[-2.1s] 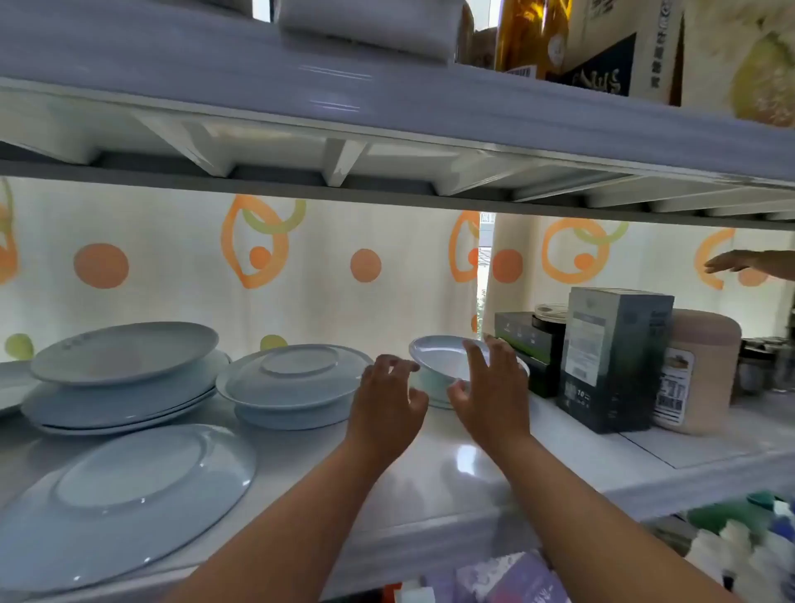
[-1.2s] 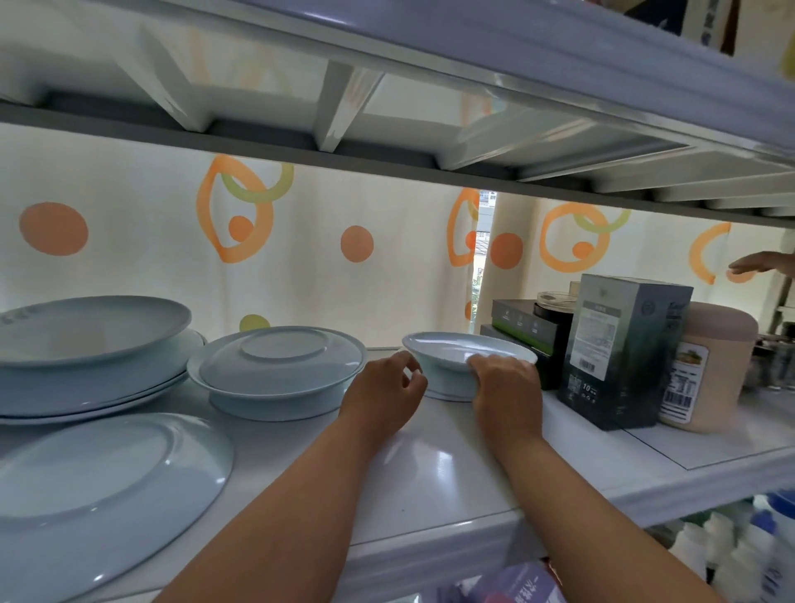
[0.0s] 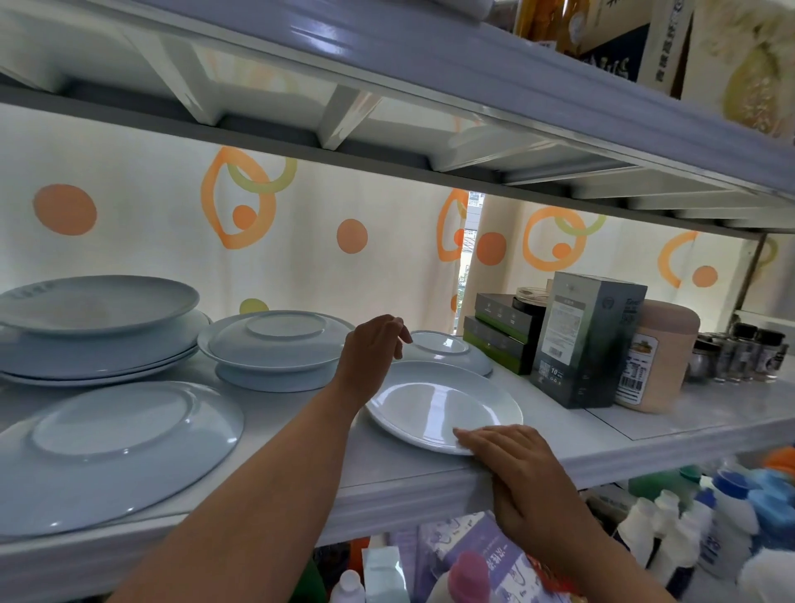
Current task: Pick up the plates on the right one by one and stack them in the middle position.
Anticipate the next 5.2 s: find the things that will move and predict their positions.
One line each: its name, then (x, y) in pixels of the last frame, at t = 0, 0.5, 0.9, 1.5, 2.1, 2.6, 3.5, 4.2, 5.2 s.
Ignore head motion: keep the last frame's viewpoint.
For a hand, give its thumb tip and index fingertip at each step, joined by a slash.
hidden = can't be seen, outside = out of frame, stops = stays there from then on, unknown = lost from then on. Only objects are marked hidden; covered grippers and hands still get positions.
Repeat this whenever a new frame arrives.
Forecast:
pale blue plate: (442, 349) (442, 349) (442, 349) (442, 349) (438, 353) (443, 347) (460, 278) (454, 376) (445, 405)
left hand: (393, 321)/(407, 345) (403, 333)/(413, 349) (417, 335)/(419, 347) (419, 332)/(416, 335) (413, 332)/(415, 349) (412, 328)/(418, 345) (385, 291)/(390, 287) (359, 286)/(381, 281) (378, 302)/(402, 300)
right hand: (485, 471)/(455, 433) (502, 366)/(495, 337) (465, 376)/(460, 334) (467, 378)/(445, 346) (464, 379)/(448, 345) (472, 358)/(460, 332) (516, 297)/(515, 309) (520, 385)/(512, 375) (526, 392)/(524, 414)

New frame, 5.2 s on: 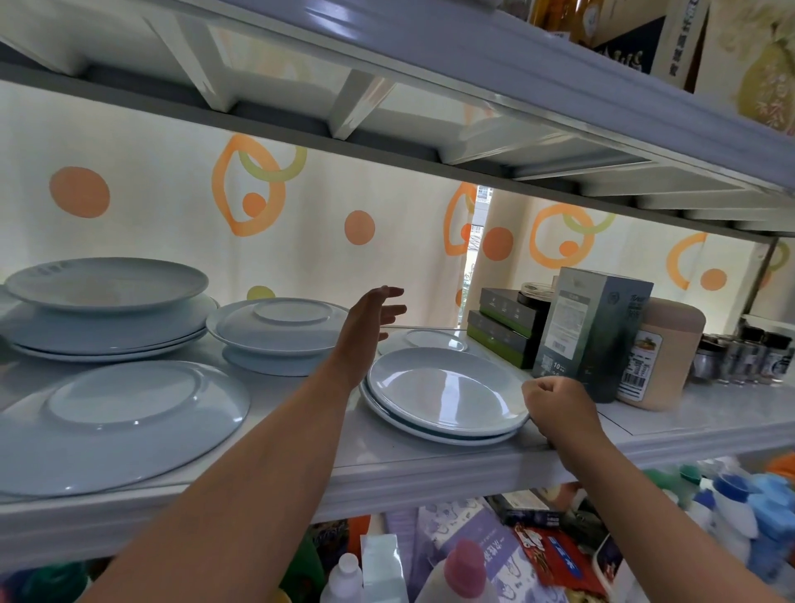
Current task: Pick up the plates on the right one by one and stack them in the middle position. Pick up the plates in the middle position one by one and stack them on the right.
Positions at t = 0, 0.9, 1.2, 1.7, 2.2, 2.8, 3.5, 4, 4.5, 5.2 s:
pale blue plate: (440, 435) (440, 435) (440, 435) (440, 435) (440, 435) (440, 435) (444, 447) (457, 408) (463, 409) (443, 409)
pale blue plate: (447, 390) (448, 393) (448, 393) (448, 393) (448, 393) (448, 393) (453, 399) (457, 375) (460, 395) (428, 397)
pale blue plate: (432, 341) (432, 341) (432, 341) (432, 341) (432, 341) (435, 334) (448, 299) (481, 325) (480, 366) (483, 371)
left hand: (384, 289)/(408, 290) (405, 287)/(423, 297) (408, 287)/(425, 298) (397, 292)/(413, 309) (398, 302)/(409, 329) (406, 300)/(417, 329) (400, 366)/(415, 344) (391, 346)/(393, 332) (401, 325)/(400, 326) (357, 328)/(372, 320)
right hand: (528, 384)/(525, 404) (456, 357)/(455, 331) (448, 345)/(451, 351) (477, 332)/(474, 331) (475, 330)/(487, 333) (469, 327)/(467, 329) (482, 289)/(482, 271) (494, 364)/(477, 342) (498, 406)/(465, 382) (455, 386)/(425, 360)

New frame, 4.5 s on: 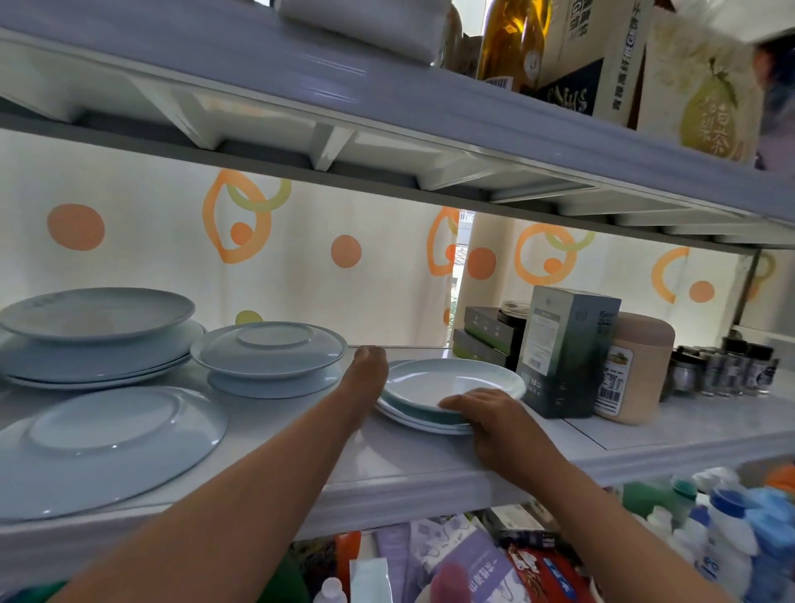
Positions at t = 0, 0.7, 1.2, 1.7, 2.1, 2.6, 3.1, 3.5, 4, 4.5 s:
pale blue plate: (455, 384) (457, 392) (442, 395) stops
pale blue plate: (270, 346) (270, 346) (270, 346) (270, 346) (259, 349) (272, 344) (257, 344) (251, 337) (257, 320) (302, 279)
left hand: (377, 346)/(378, 347) (329, 350)/(346, 342) (218, 353)/(235, 343) (199, 348)/(212, 336) (211, 336)/(213, 324) (234, 325)/(226, 327) (190, 304)/(197, 309) (183, 292)/(199, 292) (193, 286)/(212, 285) (254, 281)/(261, 259)
right hand: (469, 424)/(437, 401) (422, 405)/(394, 380) (298, 391)/(307, 369) (234, 345)/(271, 326) (260, 332)/(279, 334) (251, 337)/(299, 325) (236, 341)/(281, 334) (221, 358)/(270, 326) (299, 326)/(277, 304) (336, 289)/(340, 275)

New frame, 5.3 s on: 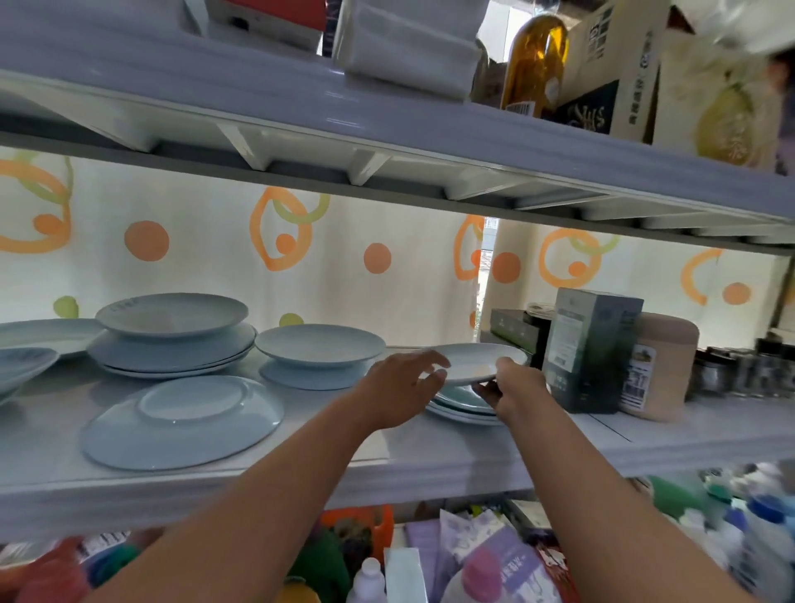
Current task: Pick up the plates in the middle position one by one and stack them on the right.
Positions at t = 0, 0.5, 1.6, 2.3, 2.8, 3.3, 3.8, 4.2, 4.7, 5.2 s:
pale blue plate: (472, 362) (455, 366) (428, 374) stops
pale blue plate: (319, 344) (319, 344) (319, 344) (317, 344) (320, 336) (326, 324) (307, 309) (164, 314) outside outside
left hand: (444, 369)/(451, 369) (448, 386)/(457, 381) (301, 365)/(310, 350) (307, 370)/(318, 350) (310, 365)/(318, 354) (309, 366)/(313, 343) (277, 354)/(282, 325) (72, 318)/(99, 331) outside outside
right hand: (493, 364)/(493, 367) (494, 366)/(510, 364) (343, 369)/(345, 359) (332, 376)/(331, 364) (347, 365)/(337, 360) (354, 352)/(349, 348) (331, 345)/(332, 338) (196, 342)/(187, 334) outside outside

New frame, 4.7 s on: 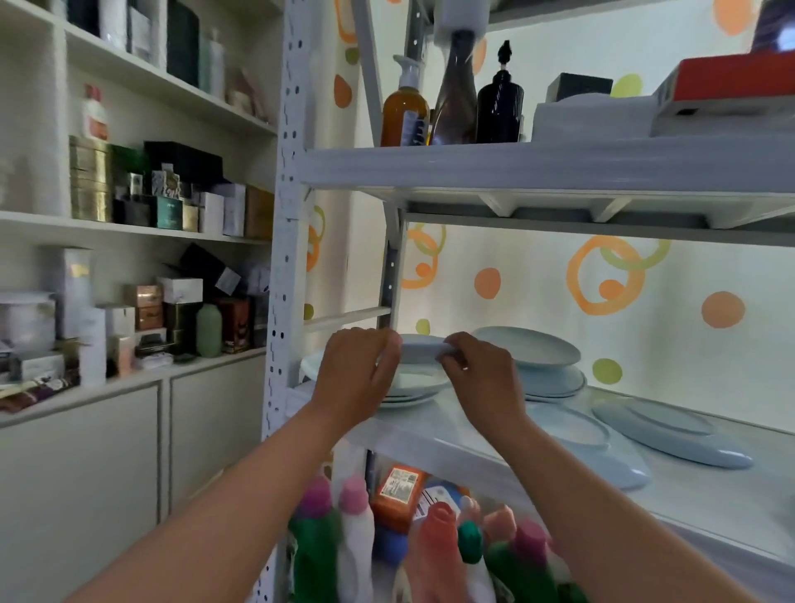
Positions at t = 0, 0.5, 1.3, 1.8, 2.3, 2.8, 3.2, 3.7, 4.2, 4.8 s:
pale blue plate: (416, 349) (385, 362) (368, 361) stops
pale blue plate: (584, 443) (584, 443) (584, 443) (584, 443) (570, 437) (596, 409) (639, 414) outside outside outside
left hand: (392, 331)/(398, 350) (349, 340)/(358, 366) (485, 368)/(487, 374) (520, 394)/(522, 393) (514, 378)/(524, 380) (523, 377)/(549, 376) (568, 379)/(575, 365) (735, 427)/(733, 405) outside outside
right hand: (446, 348)/(443, 345) (388, 362)/(397, 362) (491, 400)/(498, 381) (530, 461)/(551, 429) (538, 454)/(573, 445) (642, 455)/(640, 422) (711, 440)/(711, 437) outside outside outside

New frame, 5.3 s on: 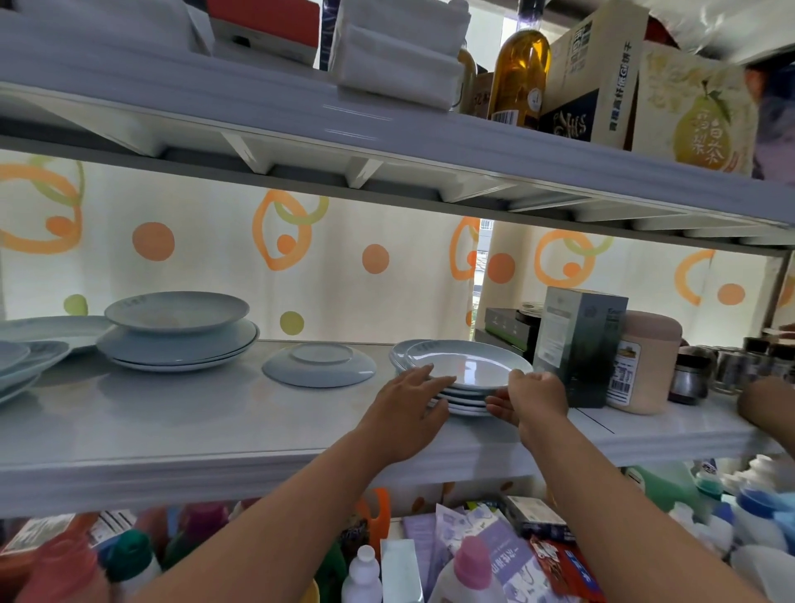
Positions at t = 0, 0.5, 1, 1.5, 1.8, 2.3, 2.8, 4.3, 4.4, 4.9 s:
pale blue plate: (467, 364) (443, 367) stops
pale blue plate: (319, 364) (319, 364) (319, 364) (310, 360) (314, 362) (296, 340) (292, 328) (438, 353) (432, 352) (443, 356)
left hand: (446, 397)/(453, 370) (398, 384)/(408, 358) (288, 375)/(292, 356) (264, 352)/(267, 345) (261, 354)/(263, 346) (266, 336)/(272, 323) (285, 335)/(266, 279) (412, 372)/(420, 346) (408, 368)/(414, 342) (267, 370)/(279, 352)
right hand: (512, 373)/(520, 372) (455, 354)/(458, 350) (306, 381)/(323, 357) (280, 381)/(311, 366) (299, 366)/(302, 345) (332, 379)/(324, 361) (334, 337)/(332, 346) (472, 354)/(471, 352) (458, 354)/(455, 353) (350, 353)/(345, 351)

